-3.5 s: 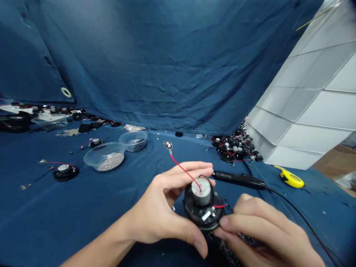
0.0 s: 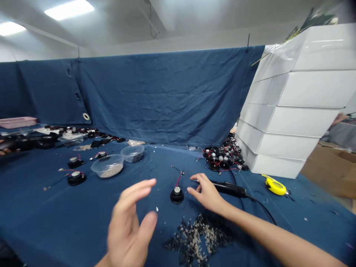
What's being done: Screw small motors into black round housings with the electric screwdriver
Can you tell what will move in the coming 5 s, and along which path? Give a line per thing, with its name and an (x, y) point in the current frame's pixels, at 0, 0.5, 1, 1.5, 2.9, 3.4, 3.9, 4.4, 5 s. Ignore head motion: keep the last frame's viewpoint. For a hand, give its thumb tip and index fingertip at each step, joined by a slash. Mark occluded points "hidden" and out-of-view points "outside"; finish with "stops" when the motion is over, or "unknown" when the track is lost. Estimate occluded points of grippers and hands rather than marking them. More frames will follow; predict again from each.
right hand: (189, 190)/(190, 181) (214, 206)/(210, 201) (206, 206)/(202, 202) (207, 204)/(205, 207) (184, 193)/(182, 194) (184, 195)/(181, 195) (183, 197)/(181, 198) (182, 199)/(182, 195) (185, 193)/(182, 197)

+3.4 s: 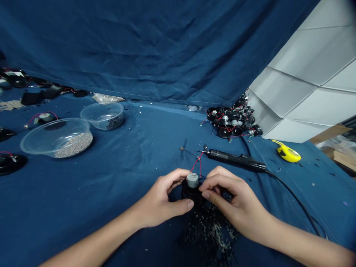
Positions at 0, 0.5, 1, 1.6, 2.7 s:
right hand: (205, 192)/(201, 193) (204, 196)/(201, 196) (207, 203)/(205, 196) (212, 195)/(204, 198) (213, 203)/(201, 206)

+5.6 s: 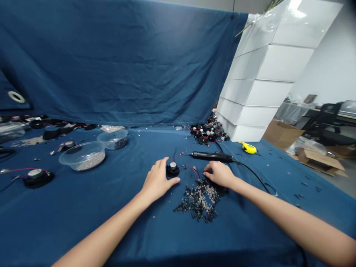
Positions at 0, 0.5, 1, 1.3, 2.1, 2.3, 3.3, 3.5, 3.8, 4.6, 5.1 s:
black round housing with motor and red wires: (172, 170) (177, 171) (179, 174) stops
left hand: (178, 178)/(170, 158) (180, 178)/(179, 156) (177, 182)/(182, 163) stops
right hand: (206, 173)/(205, 173) (208, 172)/(206, 173) (189, 196)/(188, 196) (186, 182)/(185, 184) (198, 166)/(195, 163) (196, 171)/(195, 170) (187, 176)/(185, 178) (184, 176)/(184, 178) (180, 177)/(181, 177) (183, 182)/(180, 182) (183, 179)/(183, 179)

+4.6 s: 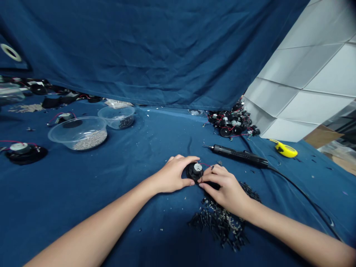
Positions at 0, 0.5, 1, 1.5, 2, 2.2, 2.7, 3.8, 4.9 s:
left hand: (194, 184)/(201, 160) (194, 185)/(201, 160) (193, 185)/(201, 160) (194, 184)/(201, 160) (193, 184)/(201, 160) (193, 183)/(201, 160) (193, 183)/(201, 161) (199, 174)/(197, 177) (195, 180)/(196, 164)
right hand: (202, 184)/(198, 185) (202, 180)/(201, 179) (203, 178)/(202, 178) (200, 177)/(202, 181) (198, 177)/(210, 180) (199, 178)/(212, 179) (197, 175)/(209, 179) (210, 168)/(214, 175) (204, 172)/(202, 172)

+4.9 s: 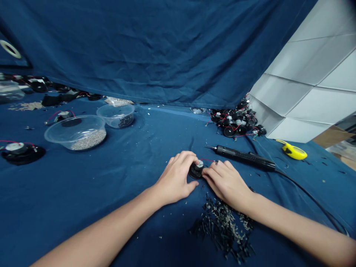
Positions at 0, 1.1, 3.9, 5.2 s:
left hand: (196, 183)/(198, 167) (197, 178)/(201, 163) (186, 198)/(170, 157) (197, 176)/(203, 162)

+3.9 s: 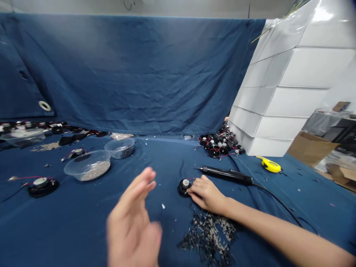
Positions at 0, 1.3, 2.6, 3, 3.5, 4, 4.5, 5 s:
left hand: (163, 197)/(155, 174) (186, 195)/(190, 181) (186, 190)/(190, 183) stops
right hand: (192, 194)/(189, 195) (192, 192)/(191, 193) (192, 193)/(191, 195) (207, 196)/(204, 197) (208, 208)/(207, 211) (206, 197)/(209, 203) (198, 199)/(196, 200) (194, 193)/(194, 194)

